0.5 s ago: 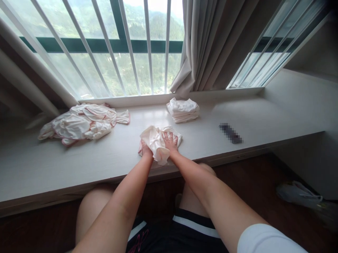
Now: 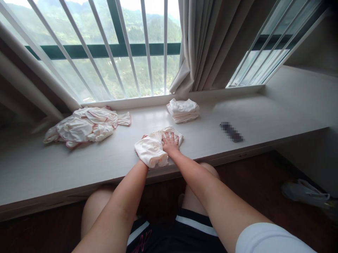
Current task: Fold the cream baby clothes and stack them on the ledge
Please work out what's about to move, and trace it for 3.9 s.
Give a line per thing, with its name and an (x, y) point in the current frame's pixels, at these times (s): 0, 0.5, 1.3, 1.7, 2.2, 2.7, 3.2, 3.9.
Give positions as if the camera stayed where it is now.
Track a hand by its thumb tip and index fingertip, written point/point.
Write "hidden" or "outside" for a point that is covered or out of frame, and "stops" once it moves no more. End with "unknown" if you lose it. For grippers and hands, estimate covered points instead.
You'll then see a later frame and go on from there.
long cream baby garment: (157, 147) (148, 151) (146, 151) (150, 148) (156, 148) (156, 146) (153, 148) (149, 152)
right hand: (162, 141)/(162, 134) (178, 137)/(182, 130) (194, 135)/(199, 130) (193, 135)/(197, 130) (164, 140)/(165, 132) (159, 141)/(160, 134) (188, 136)/(192, 130) (197, 137)/(201, 131)

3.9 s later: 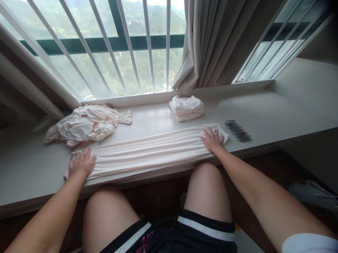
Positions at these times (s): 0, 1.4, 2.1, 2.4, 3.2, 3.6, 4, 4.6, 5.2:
long cream baby garment: (151, 152) (157, 148) (152, 151) (147, 152) (150, 152) (152, 150) (158, 149) (158, 148) (151, 148)
right hand: (201, 136)/(205, 130) (170, 145)/(171, 135) (162, 145)/(164, 135) (184, 138)/(189, 131) (201, 136)/(206, 130) (191, 136)/(196, 130) (165, 141)/(168, 133) (163, 142)/(164, 134) (200, 134)/(204, 129)

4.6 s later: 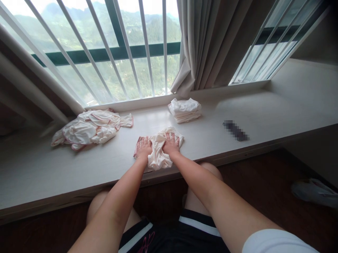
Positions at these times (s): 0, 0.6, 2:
left hand: (152, 145)/(151, 138) (104, 154)/(97, 149) (150, 149)/(147, 141)
right hand: (163, 143)/(164, 135) (198, 135)/(203, 129) (161, 146)/(162, 138)

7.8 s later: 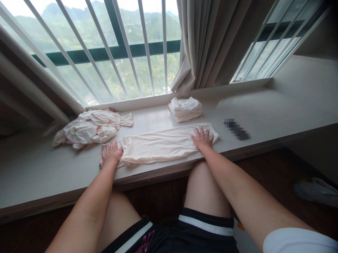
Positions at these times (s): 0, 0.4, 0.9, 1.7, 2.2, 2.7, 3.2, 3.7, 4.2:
long cream baby garment: (158, 145) (159, 145) (156, 147) (152, 151) (151, 151) (156, 149) (154, 150) (146, 155) (147, 154)
left hand: (121, 148)/(116, 143) (111, 150)/(105, 145) unknown
right hand: (192, 134)/(197, 129) (206, 133)/(211, 128) unknown

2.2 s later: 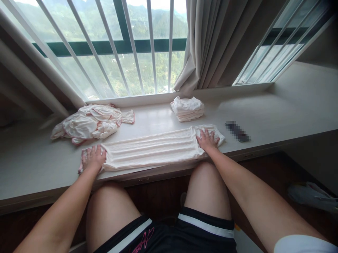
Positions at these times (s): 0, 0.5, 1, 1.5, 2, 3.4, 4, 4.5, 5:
left hand: (105, 150)/(99, 146) (150, 145)/(149, 137) (146, 144)/(143, 137) (92, 157)/(85, 151) (94, 157)/(87, 152) unknown
right hand: (197, 136)/(202, 130) (161, 140)/(163, 134) (162, 141)/(165, 133) (199, 135)/(204, 130) (199, 135)/(204, 130) unknown

